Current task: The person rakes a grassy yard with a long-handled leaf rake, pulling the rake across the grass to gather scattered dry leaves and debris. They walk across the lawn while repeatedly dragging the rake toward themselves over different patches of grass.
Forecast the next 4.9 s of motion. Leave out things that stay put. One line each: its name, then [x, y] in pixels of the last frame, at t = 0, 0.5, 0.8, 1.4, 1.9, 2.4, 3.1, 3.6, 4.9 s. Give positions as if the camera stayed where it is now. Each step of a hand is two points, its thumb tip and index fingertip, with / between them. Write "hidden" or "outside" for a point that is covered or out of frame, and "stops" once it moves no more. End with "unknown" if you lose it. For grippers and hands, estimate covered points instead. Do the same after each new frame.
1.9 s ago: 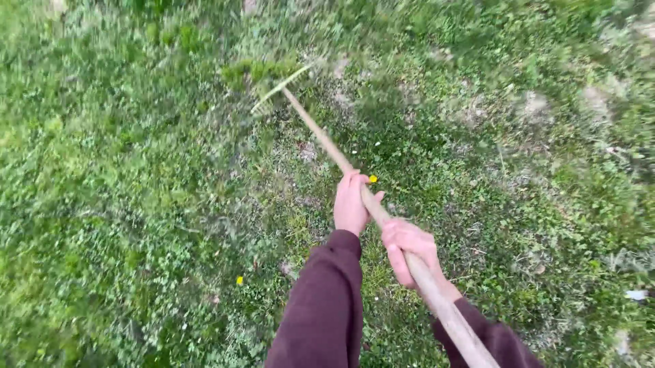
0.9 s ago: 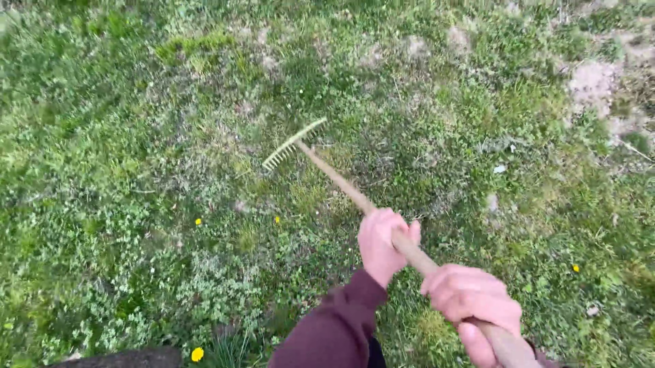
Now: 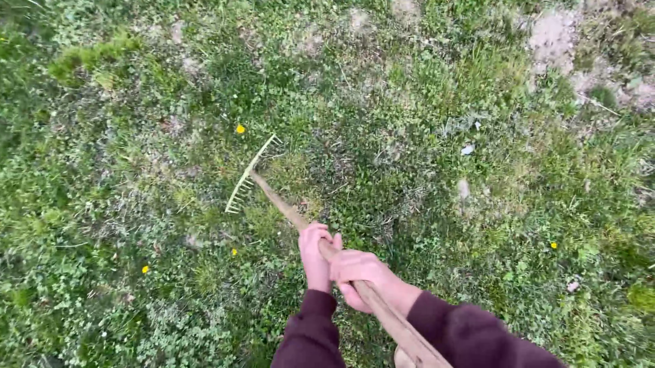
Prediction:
wooden-handled rake with light green head: [295, 218] [340, 233] [488, 322] outside [561, 192] [477, 146] [640, 276] outside outside
left hand: [338, 237]/[332, 241] [363, 242]/[360, 248] [514, 313]/[494, 322] outside [533, 207]/[533, 212] [490, 178]/[480, 176] [621, 289]/[613, 294] outside outside
right hand: [340, 278]/[340, 292] [421, 312]/[429, 323] outside outside outside [557, 195]/[556, 207] outside outside outside

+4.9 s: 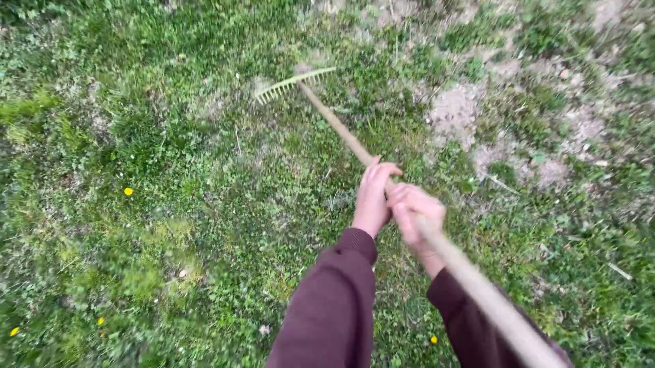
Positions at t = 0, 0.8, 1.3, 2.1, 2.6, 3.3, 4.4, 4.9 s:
wooden-handled rake with light green head: [358, 150] [444, 319] outside outside outside outside [538, 131] outside
left hand: [401, 188]/[402, 172] [481, 333]/[468, 333] outside outside outside outside [540, 170]/[535, 169] [644, 347]/[635, 348]
right hand: [399, 199]/[396, 217] outside outside outside outside unknown

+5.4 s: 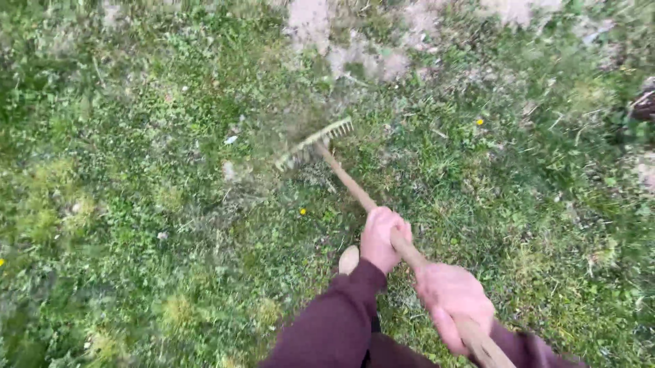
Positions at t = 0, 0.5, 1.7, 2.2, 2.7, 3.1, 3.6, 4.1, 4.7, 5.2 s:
wooden-handled rake with light green head: [361, 196] [372, 85] [380, 261] outside [269, 333] [229, 280] outside outside outside outside
left hand: [403, 223]/[399, 234] [400, 131]/[399, 136] [405, 279]/[405, 283] outside [335, 341]/[325, 344] [293, 290]/[283, 289] outside outside outside outside
right hand: [432, 300]/[434, 315] [412, 161]/[410, 178] [399, 344]/[402, 351] outside outside outside outside outside outside outside

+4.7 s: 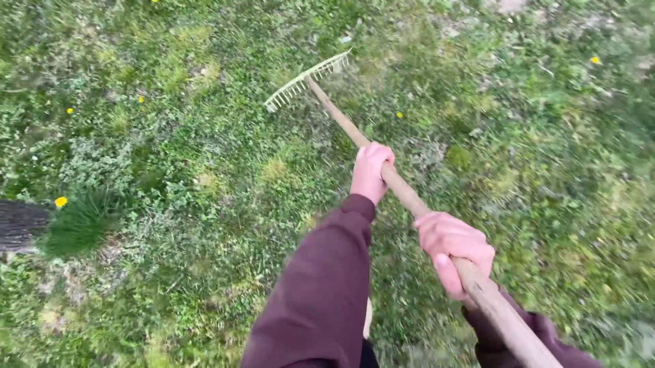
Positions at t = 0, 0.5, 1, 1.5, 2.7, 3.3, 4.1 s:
wooden-handled rake with light green head: [355, 136] [308, 92] [320, 146] [381, 322] [167, 153] [200, 210] outside
left hand: [385, 170]/[388, 168] [352, 123]/[345, 121] [368, 173]/[358, 173] [431, 329]/[425, 336] [234, 169]/[228, 171] [263, 217]/[254, 220] outside
right hand: [436, 254]/[431, 266] [332, 120]/[336, 138] [349, 192]/[352, 210] outside [193, 210]/[207, 223] [213, 260]/[225, 276] outside

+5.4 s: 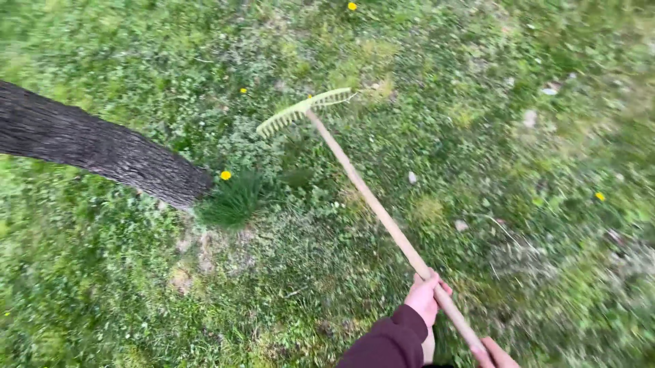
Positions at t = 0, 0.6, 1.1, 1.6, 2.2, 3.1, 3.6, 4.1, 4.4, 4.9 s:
wooden-handled rake with light green head: [381, 213] [307, 113] [221, 37] [221, 41] [246, 81] [365, 215] [337, 189] [352, 233] [393, 322] outside
left hand: [436, 273]/[435, 276] [339, 142]/[345, 146] [238, 50]/[245, 55] [233, 43]/[231, 53] [272, 107]/[264, 113] [415, 266]/[416, 270] [356, 218]/[359, 223] [370, 264]/[371, 270] [412, 344]/[412, 351] outside
right hand: [473, 347]/[472, 348] [357, 168]/[355, 153] [260, 75]/[267, 70] [241, 64]/[245, 61] [272, 115]/[278, 111] [459, 352]/[447, 312] [354, 227]/[359, 216] [381, 311]/[382, 287] outside outside

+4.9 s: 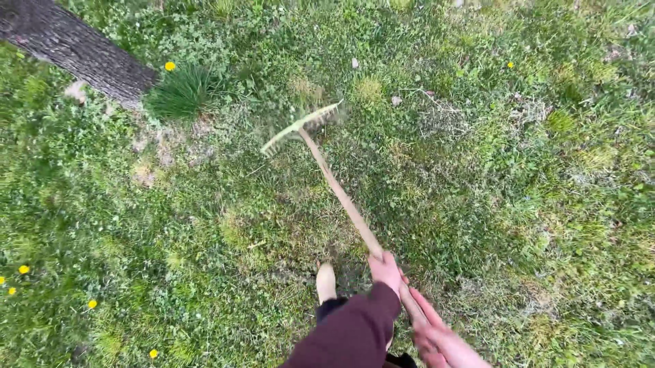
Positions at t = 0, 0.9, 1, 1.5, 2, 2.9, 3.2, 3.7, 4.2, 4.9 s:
wooden-handled rake with light green head: [352, 212] [276, 167] [274, 168] [306, 237] [374, 367] [378, 180] [380, 180] [384, 260] outside [486, 274]
left hand: [384, 254]/[386, 254] [299, 191]/[297, 192] [297, 193]/[298, 196] [328, 258]/[332, 265] outside [389, 211]/[380, 203] [385, 210]/[376, 203] [389, 296]/[381, 282] outside [472, 309]/[467, 313]
right hand: [414, 332]/[407, 290] [299, 218]/[303, 204] [297, 223]/[301, 209] [341, 329]/[341, 301] outside [393, 246]/[399, 227] [391, 244]/[396, 232] outside/[401, 343] outside outside

